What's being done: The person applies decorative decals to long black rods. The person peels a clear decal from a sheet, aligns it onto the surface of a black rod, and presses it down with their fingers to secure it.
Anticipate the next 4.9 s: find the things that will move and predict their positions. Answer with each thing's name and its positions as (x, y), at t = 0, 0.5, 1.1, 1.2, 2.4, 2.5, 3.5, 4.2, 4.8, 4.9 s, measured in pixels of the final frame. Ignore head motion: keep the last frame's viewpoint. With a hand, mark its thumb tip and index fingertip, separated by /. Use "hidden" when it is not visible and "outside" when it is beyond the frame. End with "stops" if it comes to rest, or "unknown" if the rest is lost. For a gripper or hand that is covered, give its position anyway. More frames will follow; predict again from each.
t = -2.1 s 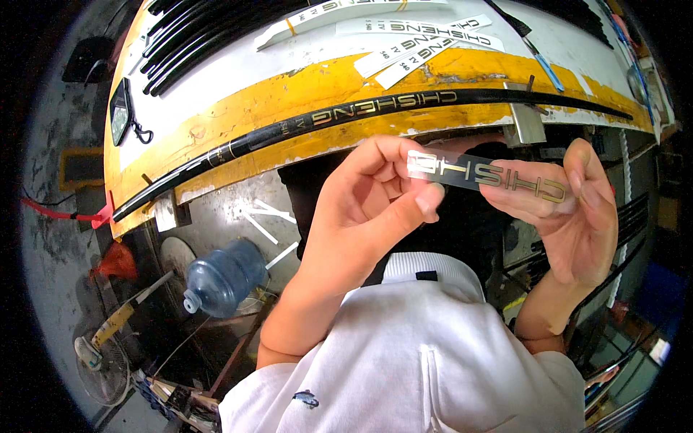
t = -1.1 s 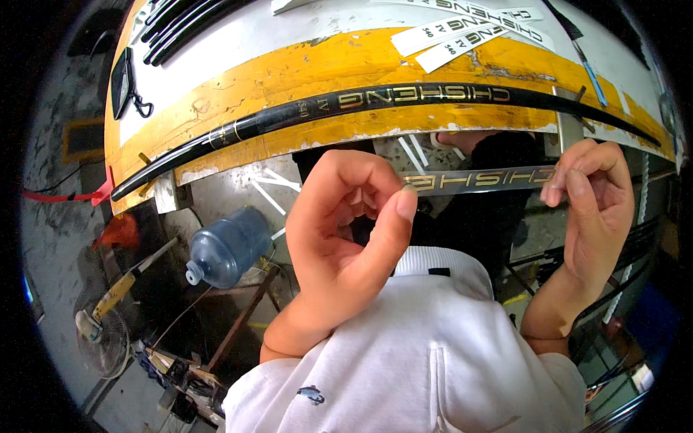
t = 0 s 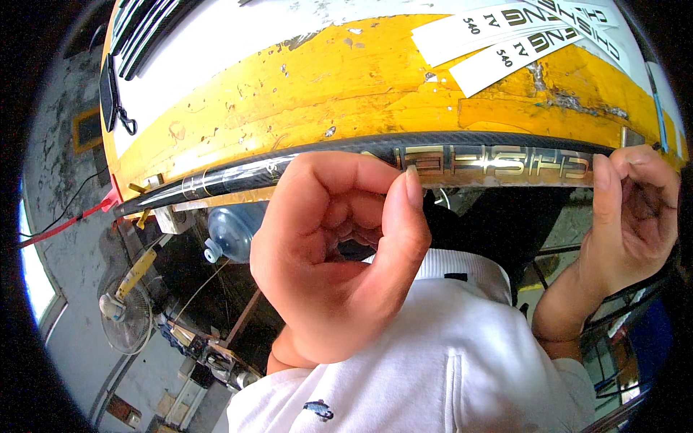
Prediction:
clear decal strip with gold lettering: (500, 168) (500, 162) (499, 162) (498, 161) (501, 162) (500, 162) (490, 160) (492, 160) (517, 184) (510, 171)
left hand: (403, 167)/(389, 182) (415, 167)/(395, 185) (407, 166)/(387, 184) (405, 165)/(387, 184) (391, 174)/(366, 193) (391, 174)/(366, 192) (372, 163)/(352, 189) (372, 160)/(351, 191) (375, 165)/(355, 188) (393, 172)/(368, 190)
right hand: (601, 164)/(633, 154) (604, 162)/(628, 152) (597, 160)/(627, 152) (597, 161)/(627, 152) (580, 159)/(620, 130) (579, 159)/(621, 130) (564, 152)/(602, 147) (561, 151)/(601, 146) (580, 181)/(637, 166) (586, 171)/(638, 155)

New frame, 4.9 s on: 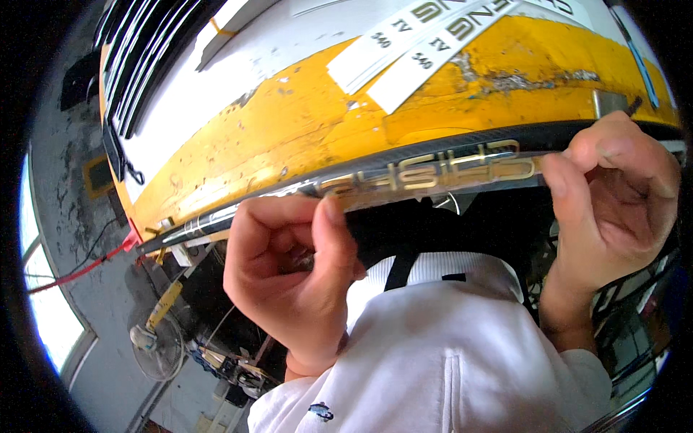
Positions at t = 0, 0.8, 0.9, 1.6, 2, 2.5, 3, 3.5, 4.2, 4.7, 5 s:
clear decal strip with gold lettering: (439, 179) (435, 169) (437, 168) (427, 172) (428, 170) (425, 171) (424, 172) (436, 178) (441, 330) (459, 345) (461, 327)
long black rod with gold lettering: (363, 170) (363, 170) (363, 170) (363, 170) (363, 170) (363, 170) (363, 170) (363, 170) (363, 170) (343, 165) (320, 208)
left hand: (335, 199)/(318, 217) (336, 187)/(325, 210) (337, 187)/(326, 210) (337, 197)/(320, 216) (326, 196)/(309, 220) (316, 191)/(304, 221) (307, 188)/(305, 216) (334, 195)/(317, 216) (395, 336)/(354, 323) (336, 240)/(274, 165) (391, 415)/(414, 284)
right hand: (550, 154)/(599, 122) (569, 141)/(604, 119) (571, 140)/(607, 120) (540, 150)/(578, 119) (526, 143)/(569, 114) (524, 143)/(573, 117) (521, 147)/(576, 123) (552, 173)/(603, 158) (558, 315)/(597, 301) (515, 360)/(530, 358) (510, 354)/(535, 350)

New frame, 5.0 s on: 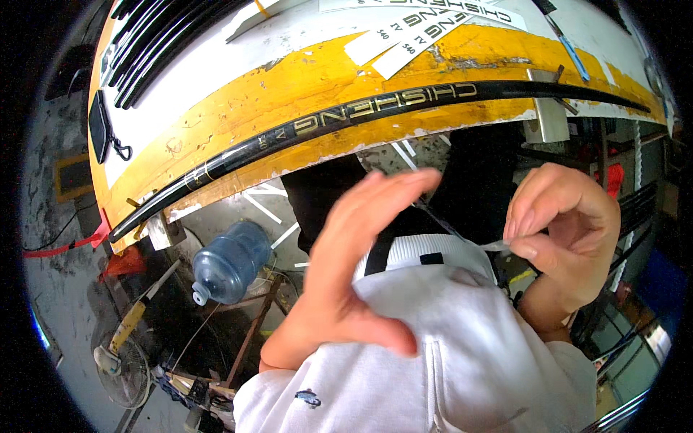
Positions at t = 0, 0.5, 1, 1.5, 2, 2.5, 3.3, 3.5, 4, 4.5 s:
clear decal strip with gold lettering: (460, 235) (439, 239) (421, 112) (409, 109) (410, 108) (409, 109) (416, 106) stops
left hand: (421, 336)/(416, 187) (413, 256)/(390, 254) (382, 111)/(359, 138) (369, 129)/(352, 144) (359, 123)/(350, 143) (365, 134)/(347, 147) (383, 113)/(362, 136) (388, 112)/(363, 135) (390, 118)/(365, 137) (386, 118)/(361, 142)
right hand: (510, 249)/(531, 233) (531, 219)/(550, 206) (504, 106)/(526, 83) (482, 105)/(503, 63) (482, 110)/(503, 59) (482, 110)/(497, 61) (491, 106)/(507, 59) (495, 111)/(501, 66) stops

